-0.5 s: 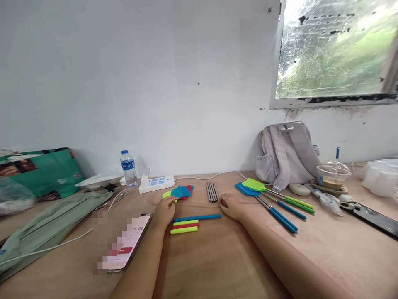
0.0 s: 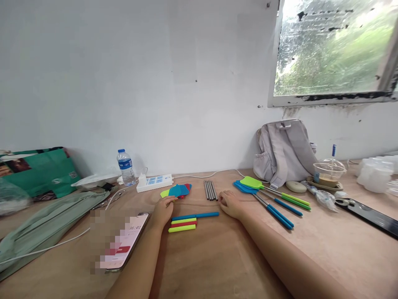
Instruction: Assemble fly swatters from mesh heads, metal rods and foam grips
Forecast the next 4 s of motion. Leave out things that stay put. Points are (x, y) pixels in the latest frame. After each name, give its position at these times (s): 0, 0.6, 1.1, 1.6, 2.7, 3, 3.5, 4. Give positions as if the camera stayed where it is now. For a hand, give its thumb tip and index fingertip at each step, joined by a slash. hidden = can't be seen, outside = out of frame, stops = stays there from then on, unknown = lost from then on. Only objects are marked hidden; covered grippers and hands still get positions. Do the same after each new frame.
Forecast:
yellow mesh swatter head: (251, 182) (251, 182) (251, 182) (247, 179) (163, 195) (163, 202) (164, 189) (151, 191)
yellow foam grip: (296, 200) (296, 200) (289, 199) (279, 197) (209, 221) (205, 230) (211, 239) (203, 225)
metal rod: (272, 191) (272, 191) (272, 191) (266, 188) (190, 212) (189, 220) (192, 217) (187, 215)
left hand: (176, 199)/(176, 199) (166, 210)/(173, 209) (168, 207)/(175, 209) (172, 208)/(178, 211) (185, 198)/(189, 211) (183, 201)/(186, 219) (185, 193)/(187, 210) (173, 193)/(174, 204)
right hand: (223, 203)/(220, 202) (261, 197)/(258, 192) (290, 202)/(289, 197) (279, 199)/(277, 197) (207, 225)/(203, 222) (204, 231)/(201, 232) (201, 222)/(205, 236) (203, 228)/(202, 232)

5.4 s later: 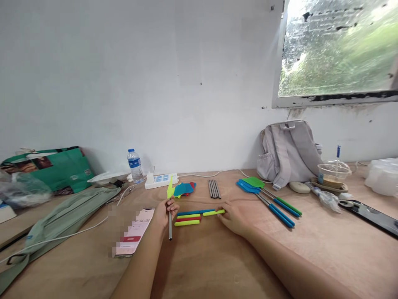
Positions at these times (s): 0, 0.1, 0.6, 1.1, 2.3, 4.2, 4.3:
yellow mesh swatter head: (170, 187) (171, 188) (171, 192) hidden (229, 197) (183, 190) (183, 190)
metal rod: (170, 223) (171, 223) (173, 222) hidden (206, 247) (169, 209) (171, 206)
right hand: (222, 216)/(216, 212) (222, 216)/(215, 213) (220, 217)/(215, 213) (218, 213)/(216, 213) (223, 201)/(222, 211) (196, 181)/(195, 178) (194, 187)/(193, 184)

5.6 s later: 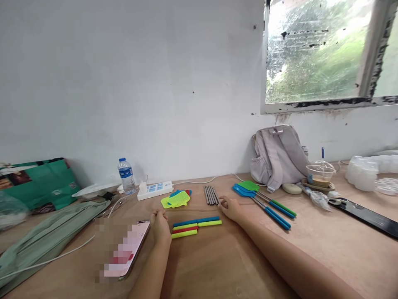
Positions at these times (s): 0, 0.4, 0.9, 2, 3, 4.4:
green mesh swatter head: (249, 185) (249, 185) (249, 185) (172, 192) (139, 185) (169, 199)
green foam grip: (283, 208) (283, 208) (276, 204) (220, 256) (215, 222) (209, 227)
metal rod: (264, 197) (264, 197) (264, 197) (197, 223) (182, 204) (182, 233)
left hand: (160, 205)/(160, 204) (169, 206)/(170, 208) (180, 210)/(177, 209) (188, 197)/(192, 215) (160, 182)/(167, 183) (173, 204)/(177, 202)
right hand: (220, 205)/(217, 199) (241, 208)/(235, 203) (274, 201)/(276, 205) (201, 231)/(206, 236) (209, 225)/(210, 224) (222, 229)/(219, 227)

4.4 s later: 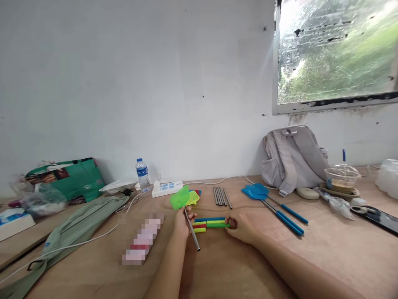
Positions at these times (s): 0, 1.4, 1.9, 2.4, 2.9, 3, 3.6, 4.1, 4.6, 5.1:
green mesh swatter head: (180, 198) (204, 201) (212, 215) (177, 200) (176, 200) (178, 198) (183, 197) (188, 198) (188, 201) (177, 198)
metal rod: (192, 230) (230, 208) (268, 208) (272, 190) (263, 210) (262, 210) (240, 204) (228, 200) (226, 196) (230, 196)
left hand: (184, 202)/(188, 201) (207, 207)/(209, 204) (216, 213)/(213, 209) (176, 199)/(173, 196) (179, 202)/(174, 199) (180, 201)/(175, 198) (187, 203)/(174, 194) (194, 206)/(189, 196) (188, 207)/(188, 198) (190, 206)/(194, 199)
right hand: (230, 229)/(227, 227) (234, 212)/(226, 207) (232, 212)/(230, 210) (274, 181)/(272, 192) (260, 187)/(263, 201) (258, 187)/(259, 199) (229, 189)/(229, 187) (225, 196)/(223, 191) (226, 206)/(223, 202) (243, 210)/(237, 207)

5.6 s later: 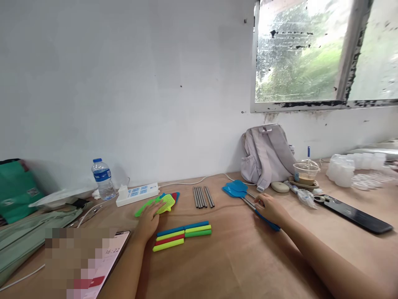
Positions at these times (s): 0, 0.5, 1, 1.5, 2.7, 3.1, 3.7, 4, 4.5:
blue mesh swatter head with metal rod: (238, 186) (242, 172) (254, 186) (269, 198) (264, 197) (260, 201) (267, 208) (262, 200) (264, 199)
blue foam grip: (269, 203) (266, 197) (217, 234) (231, 232) (227, 241) (222, 242) (225, 244) (230, 250) (224, 250)
left hand: (156, 215)/(166, 204) (162, 219)/(172, 209) (218, 241)/(219, 229) (222, 242)/(229, 229) (224, 236)/(223, 254) (223, 245)/(224, 238) (226, 245)/(228, 250) (233, 245)/(230, 265) (233, 249)/(235, 246)
right hand: (257, 204)/(255, 203) (259, 193)/(258, 194) (221, 225)/(220, 221) (242, 200)/(252, 218) (242, 200)/(249, 222) (235, 204)/(241, 221) (235, 215)/(247, 231) (237, 218)/(249, 231) (242, 216)/(250, 226)

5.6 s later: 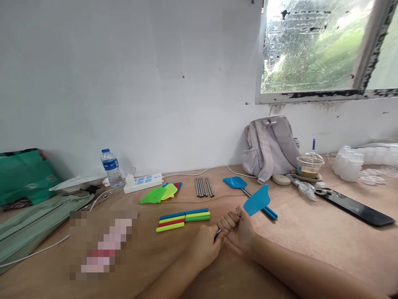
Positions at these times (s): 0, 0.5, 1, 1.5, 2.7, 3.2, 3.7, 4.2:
blue mesh swatter head with metal rod: (257, 200) (266, 200) (264, 201) (263, 197) (288, 174) (283, 175) (278, 175) (263, 167)
blue foam grip: (216, 238) hidden hidden hidden (218, 230) (214, 224) (208, 221) (207, 220)
left hand: (222, 232)/(223, 242) (217, 227)/(220, 227) (221, 229)/(221, 235) (221, 226)/(221, 230) (214, 238)/(221, 232) (206, 230)/(216, 224) (200, 224)/(210, 221) (199, 226)/(209, 219)
right hand: (232, 211)/(240, 223) (236, 206)/(244, 218) (236, 205)/(243, 222) (236, 203)/(243, 217) (267, 176)/(272, 191) (259, 181)/(267, 194) (256, 183)/(264, 196) (254, 183)/(252, 191)

